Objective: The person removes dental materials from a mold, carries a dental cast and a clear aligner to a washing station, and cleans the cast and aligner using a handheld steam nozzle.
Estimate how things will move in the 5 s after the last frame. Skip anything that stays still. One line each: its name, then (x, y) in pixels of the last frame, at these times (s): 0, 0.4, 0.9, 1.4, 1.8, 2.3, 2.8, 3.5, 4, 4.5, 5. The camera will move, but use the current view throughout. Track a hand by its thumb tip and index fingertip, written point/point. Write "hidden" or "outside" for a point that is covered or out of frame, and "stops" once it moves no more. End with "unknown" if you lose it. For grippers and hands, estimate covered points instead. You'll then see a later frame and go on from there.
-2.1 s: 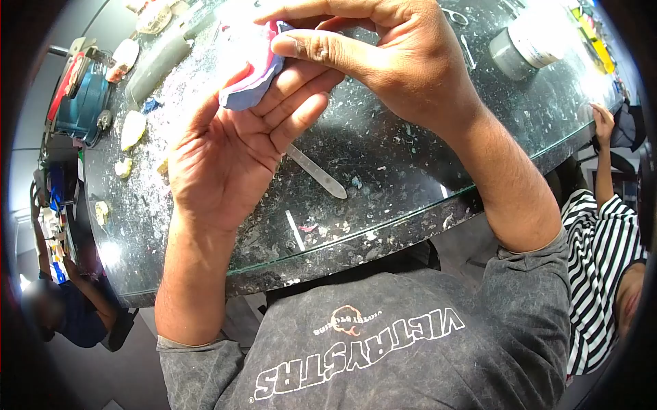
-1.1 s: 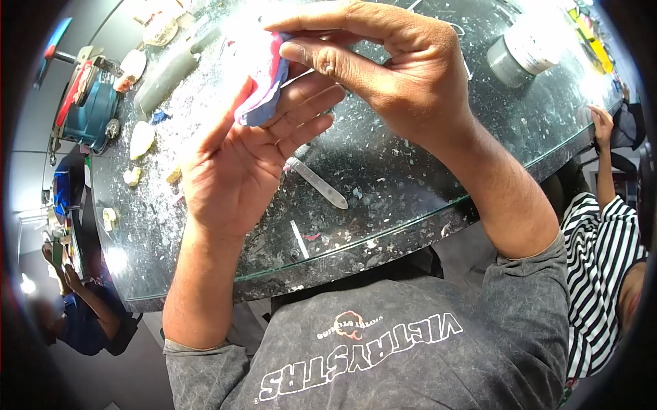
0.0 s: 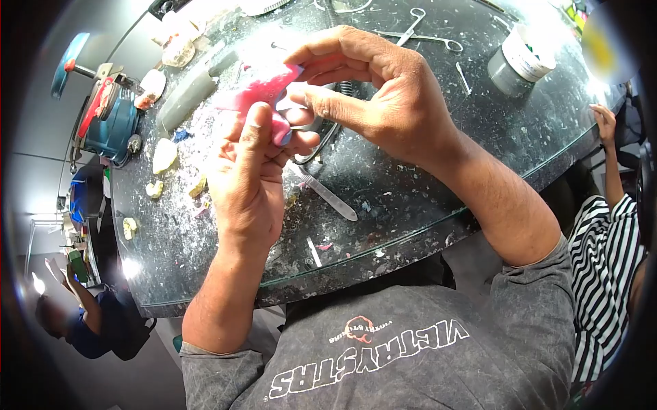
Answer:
pink dental mold: (263, 96) (267, 98) (252, 105) (313, 105) (338, 106) (410, 78) (427, 63) (442, 68) (431, 73) (436, 65) (447, 75)
blue dental cast: (291, 105) (284, 104) (275, 104) (335, 110) (440, 86) (452, 96) (463, 105) stops
left hand: (248, 120)/(269, 101) (271, 112)/(273, 102) (246, 111)/(267, 91) (314, 127)/(315, 113) (366, 126)/(352, 78) (443, 89)/(444, 43) (441, 78)/(448, 46) (460, 78)/(489, 66) (450, 76)/(476, 52) (458, 78)/(454, 51) (473, 88)/(476, 51)
right hand: (303, 97)/(300, 63) (304, 102)/(294, 79) (295, 127)/(283, 95) (362, 159)/(350, 124) (469, 114)/(460, 98) (484, 129)/(500, 96) (498, 95)/(516, 89) (505, 95)/(521, 92) (503, 99)/(519, 89) (513, 101)/(525, 95) (513, 86)/(501, 86)

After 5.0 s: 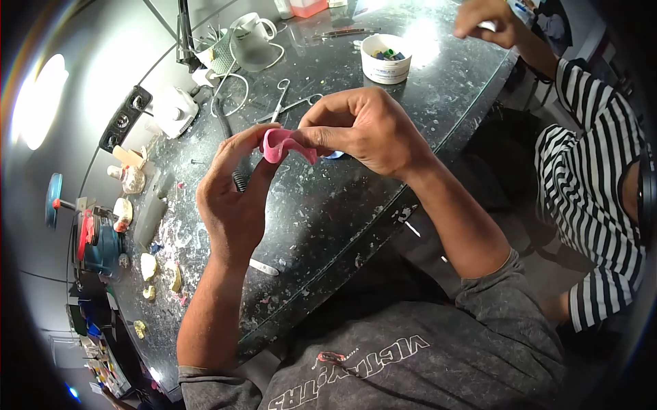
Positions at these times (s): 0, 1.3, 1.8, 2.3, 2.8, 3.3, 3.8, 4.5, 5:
pink dental mold: (284, 145) (270, 147) (288, 150) (453, 38) (416, 14) stops
left hand: (280, 155)/(270, 128) (250, 145)/(291, 140) (278, 137)/(304, 140) outside/(316, 377) outside/(201, 391) (122, 354)/(131, 348) (169, 254)/(161, 235) (170, 254)/(178, 263) (207, 230)/(207, 221)
right hand: (305, 133)/(303, 137) (293, 126)/(298, 126) (309, 135)/(299, 130) (459, 46)/(460, 48) (441, 53)/(439, 39) (196, 142)/(198, 139) (188, 185)/(197, 179) (182, 167)/(183, 160) (391, 142)/(393, 126)

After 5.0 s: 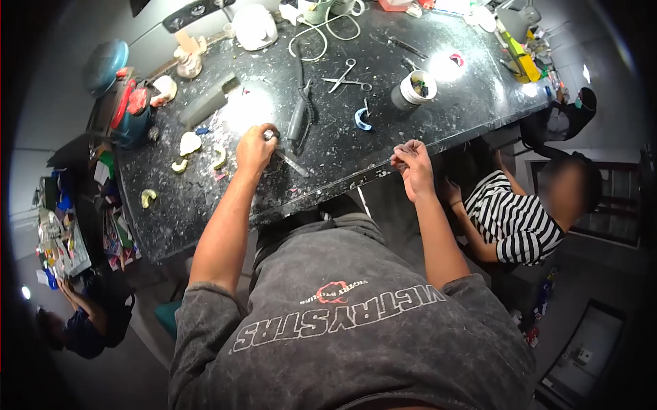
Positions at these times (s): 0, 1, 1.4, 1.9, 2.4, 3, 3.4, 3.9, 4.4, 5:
yellow arch dental cast: (148, 197) (148, 197) (147, 198) (186, 196) (199, 192) (203, 191) (204, 195) (196, 186) stops
clear plastic aligners: hidden (237, 148) (237, 148) (237, 148) (237, 148) (237, 148) (237, 148) (219, 171) (202, 194) hidden
left hand: (274, 137)/(273, 131) (200, 221)/(205, 210) (148, 202)/(138, 198) (185, 192)/(190, 192) (188, 178)/(206, 189) (189, 177)/(209, 189) (193, 188)/(204, 196) (173, 175)/(186, 181) (180, 179)/(189, 180) (171, 171)/(167, 162)
right hand: (402, 149)/(405, 142) (256, 154)/(258, 149) (251, 146)/(250, 138) (187, 189)/(191, 186) (194, 194)/(189, 182) (199, 184)/(201, 177) (229, 122)/(225, 122) (231, 130)/(233, 127) (199, 146)/(204, 144) (210, 143)/(209, 146)

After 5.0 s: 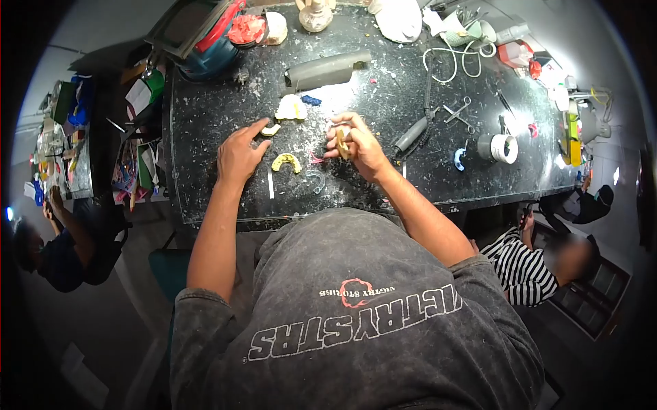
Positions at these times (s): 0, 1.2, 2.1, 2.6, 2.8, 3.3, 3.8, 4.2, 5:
small yellow arch dental cast: (269, 130) (256, 152) stops
yellow horseshoe dental cast: (342, 143) (311, 172) stops
clear plastic aligner: (315, 181) (315, 181) (315, 181) (315, 181) (315, 181) (315, 181) (315, 181) (315, 181) (350, 166)
left hand: (265, 136)/(262, 122) (270, 290)/(265, 279) (293, 329)/(291, 332) (304, 316)/(298, 308) (316, 314)/(312, 307) (280, 336)/(280, 328) (261, 320)/(269, 312) (226, 218)/(214, 204) (245, 186)/(233, 188)
right hand: (337, 129)/(332, 130) (414, 252)/(413, 242) (435, 287)/(433, 280) (434, 268)/(432, 259) (439, 267)/(441, 260) (438, 294)/(439, 288) (410, 276)/(412, 276) (322, 177)/(328, 170) (339, 147)/(335, 148)

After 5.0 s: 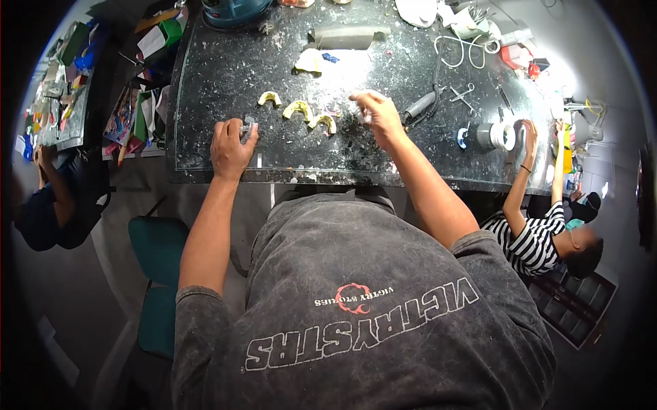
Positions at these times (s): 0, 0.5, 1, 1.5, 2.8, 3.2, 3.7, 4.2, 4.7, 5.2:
small yellow arch dental cast: (269, 98) (269, 98) (269, 98) (269, 98) (269, 98) (264, 98) (257, 97) (249, 96) (236, 78) (232, 47)
large yellow dental cast: (309, 61) (309, 61) (309, 61) (309, 61) (299, 65) (274, 80) (245, 90) (218, 96) stops
yellow horseshoe dental cast: (323, 122) (341, 114) (331, 81) (332, 88) hidden (317, 70) (295, 78) (291, 73) (285, 67) (278, 59)
clear plastic aligner: (365, 117) (347, 113) (327, 110) (332, 105) hidden hidden hidden hidden hidden (294, 86)
clear plastic aligners: (246, 129) (220, 130) (239, 142) (222, 162) (256, 121) (255, 123) (235, 127) (221, 129) (215, 130) (202, 176)
left hand: (254, 127)/(241, 127) (207, 116)/(222, 116) (222, 121)/(236, 121) (230, 156)/(213, 156) (282, 109)/(262, 95) (267, 103)/(255, 84) (243, 110)/(235, 111) (213, 106)/(216, 110) (207, 103)/(211, 112) (188, 147)/(194, 147)
right hand: (358, 96)/(353, 98) (340, 105)/(337, 110) (339, 75)/(320, 75) (320, 69)/(310, 73) (309, 61)/(308, 49) (290, 74)/(287, 58) (269, 84)/(269, 73) (259, 89)/(253, 80) (247, 65)/(245, 46) (245, 31)/(238, 41)

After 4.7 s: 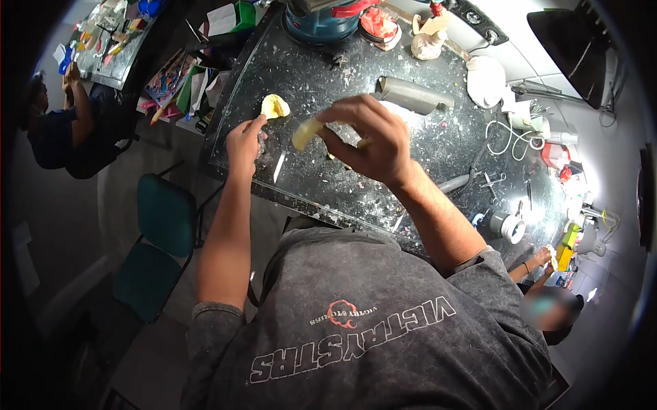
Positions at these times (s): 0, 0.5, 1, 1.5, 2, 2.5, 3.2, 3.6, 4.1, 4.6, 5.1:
yellow arch dental cast: (341, 155) (341, 155) (341, 155) (341, 155) (341, 155) (342, 153) (281, 214) (200, 272) (159, 338) (157, 378) (155, 383)
small yellow arch dental cast: (306, 132) (315, 110) (306, 156) (316, 153) (293, 117) (286, 123) (283, 125) (283, 125) hidden hidden hidden
yellow horseshoe dental cast: (356, 144) (355, 147) (358, 196) (375, 193) (397, 149) (359, 175) (322, 202) (225, 263) hidden hidden hidden
clear plastic aligner: hidden (359, 176) (366, 228) (378, 219) (395, 169) (355, 189) (316, 209) hidden hidden hidden hidden
clear plastic aligners: (261, 143) (237, 189) (260, 210) (284, 192) (291, 171) (283, 204) (272, 251) (207, 308) (177, 358) (167, 377) hidden
left hand: (262, 117)/(262, 125) (233, 161)/(238, 160) (300, 212)/(267, 158) (328, 201)/(285, 136) (303, 138)/(292, 122) (291, 134)/(279, 119) (259, 224)/(266, 224) (184, 289)/(194, 288) (148, 348)/(150, 339) (166, 378)/(163, 376) (159, 385)/(153, 381)
right hand: (323, 132)/(328, 114) (337, 115)/(325, 114) (339, 161)/(328, 168) (352, 158)/(345, 169) (397, 120)/(376, 126) (354, 153)/(357, 151) (318, 174)/(300, 188) (216, 257)/(206, 253) (146, 345)/(153, 342) (156, 383)/(157, 382) (154, 386)/(153, 387)

